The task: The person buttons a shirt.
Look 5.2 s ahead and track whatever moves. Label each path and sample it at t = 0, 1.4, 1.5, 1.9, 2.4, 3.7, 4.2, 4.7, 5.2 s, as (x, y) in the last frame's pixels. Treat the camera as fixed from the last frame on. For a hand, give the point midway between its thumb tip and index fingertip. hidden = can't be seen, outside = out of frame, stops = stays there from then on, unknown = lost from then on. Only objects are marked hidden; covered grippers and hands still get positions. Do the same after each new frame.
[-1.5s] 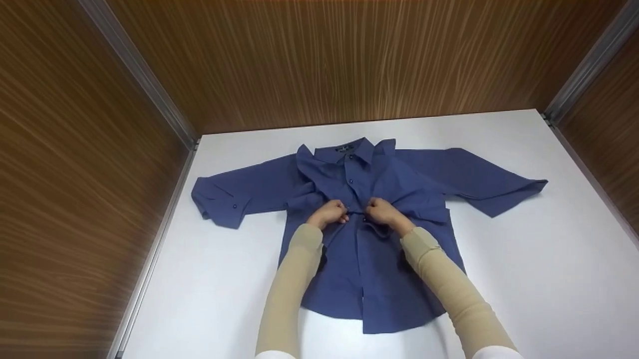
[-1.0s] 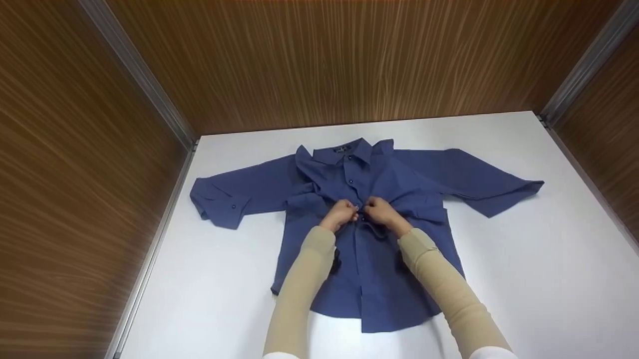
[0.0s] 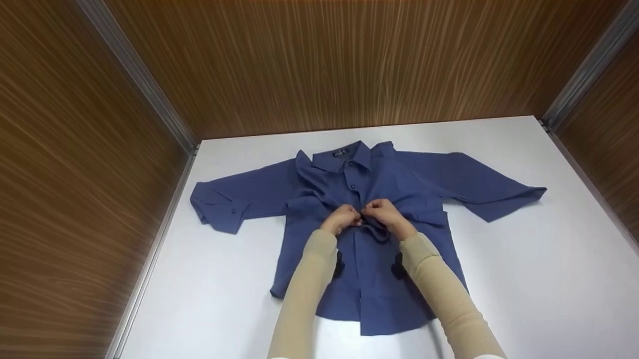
right hand: (370, 210) (367, 212) (367, 212) (367, 214) (367, 213) (373, 211) (375, 198) (378, 210) (403, 204)

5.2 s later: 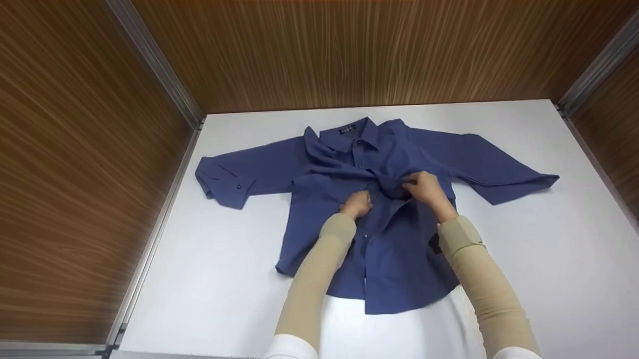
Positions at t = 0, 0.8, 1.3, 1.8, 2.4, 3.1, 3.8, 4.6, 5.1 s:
left hand: (376, 203) (369, 205) (368, 203) (381, 214) (363, 204) (373, 202) stops
right hand: (411, 184) (382, 199) (383, 196) (385, 188) (380, 199) stops

